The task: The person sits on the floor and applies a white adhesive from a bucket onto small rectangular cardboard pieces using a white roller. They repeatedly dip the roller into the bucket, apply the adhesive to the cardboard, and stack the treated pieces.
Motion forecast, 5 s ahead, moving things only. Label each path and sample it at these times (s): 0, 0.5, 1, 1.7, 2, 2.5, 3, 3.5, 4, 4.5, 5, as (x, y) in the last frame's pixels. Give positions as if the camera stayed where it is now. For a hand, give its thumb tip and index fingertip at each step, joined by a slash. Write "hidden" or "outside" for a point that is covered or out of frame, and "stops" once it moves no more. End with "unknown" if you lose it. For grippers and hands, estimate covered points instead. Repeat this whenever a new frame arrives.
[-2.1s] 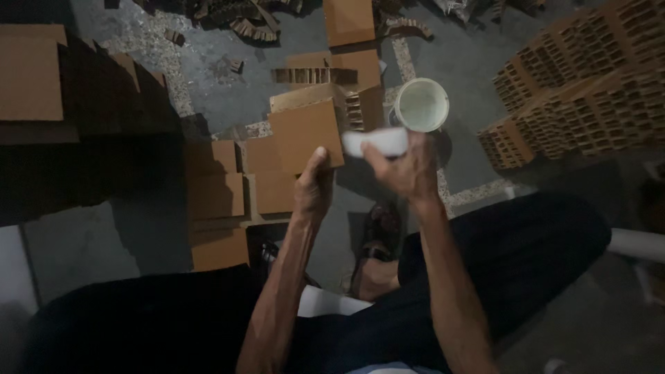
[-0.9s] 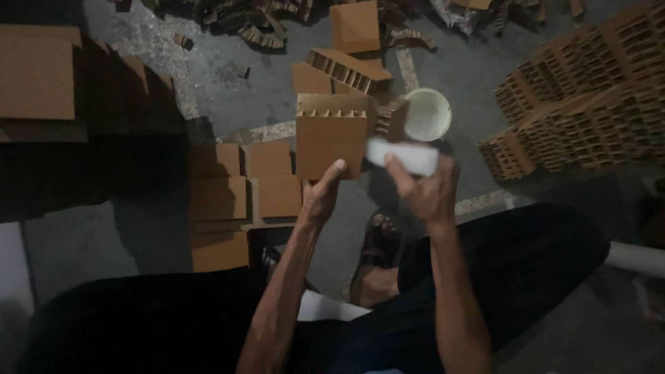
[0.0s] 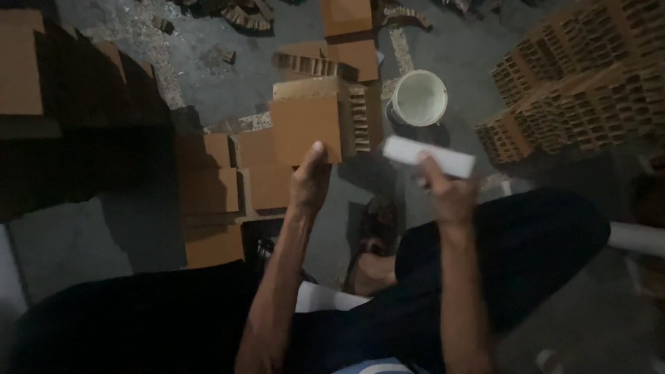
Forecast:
white foam roller: (429, 157) (443, 102) (429, 95) (378, 153) (347, 181) (340, 159) (341, 162) (366, 172) (431, 89) (450, 81) (371, 125)
three-panel honeycomb cardboard piece: (322, 112) (320, 153) (319, 150) (331, 153) (330, 154) (327, 151) (326, 153) (333, 152) (338, 160) stops
left hand: (317, 152)/(320, 136) (313, 183)/(293, 183) (296, 181)/(287, 180) (315, 186)/(308, 191) (316, 186)/(310, 190) (318, 188)/(310, 190) (317, 188)/(310, 191) (320, 188)/(312, 190) (322, 194)/(313, 199) stops
right hand: (422, 154)/(422, 157) (432, 101)/(447, 99) (423, 98)/(441, 95) (371, 157)/(386, 154) (340, 181)/(349, 172) (332, 160)/(338, 159) (330, 165)/(346, 168) (357, 178)/(370, 175) (422, 95)/(439, 92) (444, 79)/(453, 79) (365, 127)/(373, 131)

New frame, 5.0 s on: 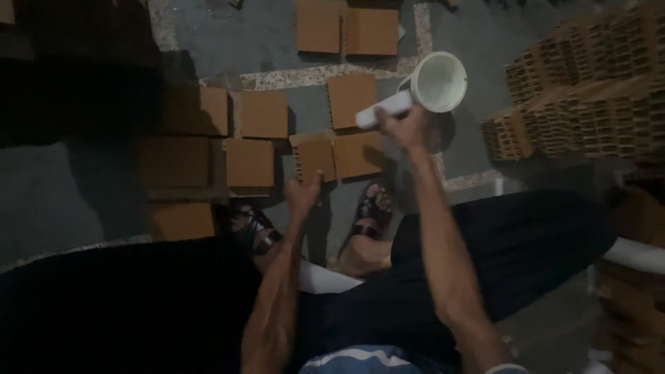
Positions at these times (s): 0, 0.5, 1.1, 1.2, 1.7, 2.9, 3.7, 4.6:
white foam roller: (384, 109) (349, 118) (339, 70) (340, 69) (350, 110) (383, 122) (369, 130) (392, 126)
right hand: (379, 110)/(385, 116) (342, 117)/(348, 114) (332, 70)/(338, 74) (334, 72)/(339, 70) (346, 115)/(354, 110) (383, 136)/(386, 123) (373, 141)/(370, 127) (393, 137)/(398, 126)

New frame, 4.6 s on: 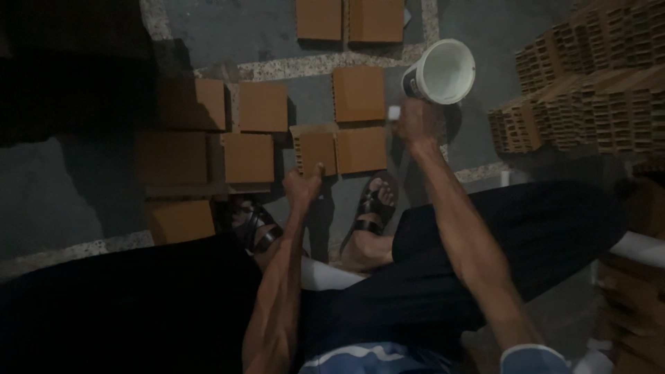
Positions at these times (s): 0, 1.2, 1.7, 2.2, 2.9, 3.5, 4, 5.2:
white foam roller: (395, 112) (446, 108) (467, 83) (455, 62) (471, 54) (461, 77) (460, 75) (448, 63)
three-panel honeycomb cardboard piece: (340, 129) outside outside stops
three-panel honeycomb cardboard piece: (202, 171) (202, 171) (202, 171) (202, 171) (202, 171) (188, 169) (202, 187) (311, 145)
left hand: (321, 165)/(306, 170) outside (220, 135)/(191, 124) (209, 141)/(189, 137) (230, 148)/(199, 132) (188, 159)/(178, 154) (181, 169)/(179, 167) (274, 135)/(249, 108)
right hand: (395, 123)/(401, 112) (435, 123)/(453, 107) (451, 93)/(470, 84) (455, 67)/(464, 56) (467, 57)/(479, 52) (464, 72)/(463, 78) (465, 69)/(459, 77) (451, 66)/(456, 64)

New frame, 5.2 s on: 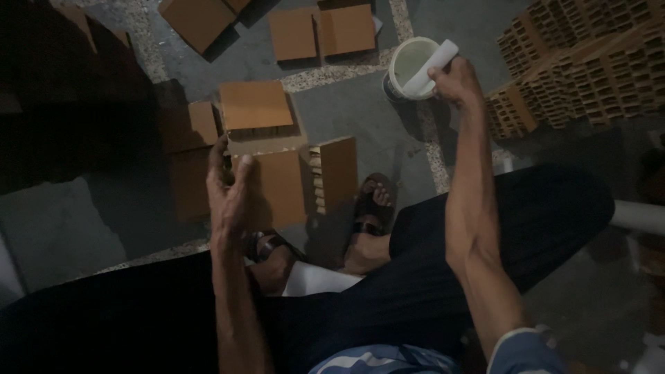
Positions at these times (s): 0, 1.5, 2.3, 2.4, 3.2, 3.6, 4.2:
white foam roller: (430, 69) (370, 181) (361, 183) (367, 198) (363, 111) (371, 193) (372, 146)
three-panel honeycomb cardboard piece: (281, 161) (265, 144) (267, 144) (269, 144) (294, 153) (284, 146) (297, 153)
left hand: (252, 157)/(234, 136) (239, 155)/(228, 129) (244, 155)/(239, 128) (246, 153)/(241, 128) (268, 159)/(265, 132) (264, 159)/(261, 132) (279, 159)/(274, 131)
right hand: (433, 71)/(440, 68) (360, 191)/(366, 172) (353, 187)/(354, 172) (361, 201)/(363, 189) (355, 112)/(365, 102) (361, 195)/(369, 184) (364, 149)/(368, 135)

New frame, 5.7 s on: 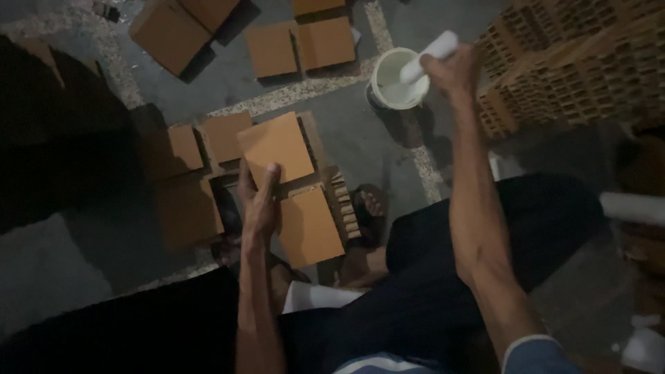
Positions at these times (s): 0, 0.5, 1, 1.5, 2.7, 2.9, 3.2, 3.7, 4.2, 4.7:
white foam roller: (429, 57) (402, 122) (352, 130) (358, 183) (376, 153) (369, 201) (376, 148) (376, 189) (378, 183) (384, 213)
three-panel honeycomb cardboard piece: (301, 187) (302, 195) (306, 200) (303, 199) (316, 216) (306, 212) (310, 214) (310, 210) (312, 213) (305, 203)
left hand: (275, 167)/(260, 146) (277, 173)/(263, 149) (284, 179)/(269, 153) (284, 178)/(267, 150) (297, 190)/(285, 157) (288, 186)/(277, 154) (291, 190)/(280, 156) (292, 187)/(282, 155) (295, 190)/(288, 155) (284, 181)/(273, 150)
right hand: (427, 63)/(436, 55) (403, 123)/(401, 122) (342, 141)/(360, 128) (353, 192)/(359, 181) (366, 157)/(373, 143) (360, 212)/(367, 198) (365, 159)/(369, 143) (367, 195)/(369, 182) (368, 187)/(368, 181) (378, 222)/(378, 207)

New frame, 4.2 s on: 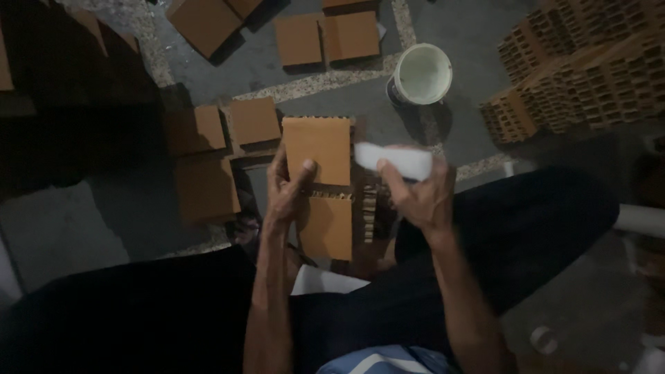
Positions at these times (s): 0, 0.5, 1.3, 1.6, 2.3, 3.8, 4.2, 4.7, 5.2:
white foam roller: (394, 161) (397, 194) (425, 173) (441, 58) (437, 72) (378, 139) (379, 118) (391, 179) (383, 186)
three-panel honeycomb cardboard piece: (326, 189) (320, 180) (308, 161) (298, 138) (318, 124) (317, 128) (319, 132) (319, 131) (328, 133)
left hand: (312, 164)/(306, 132) (301, 156)/(292, 126) (268, 137)/(266, 122) (241, 139)/(255, 128) (292, 151)/(297, 134) (306, 158)/(313, 139) (309, 159)/(316, 140) (311, 158)/(316, 139) (318, 156)/(322, 137)
right hand: (384, 164)/(384, 159) (390, 202)/(391, 188) (417, 185)/(427, 170) (433, 63)/(447, 57) (437, 70)/(448, 71) (367, 144)/(374, 134) (370, 121)/(374, 112) (383, 180)/(385, 171) (374, 186)/(378, 177)

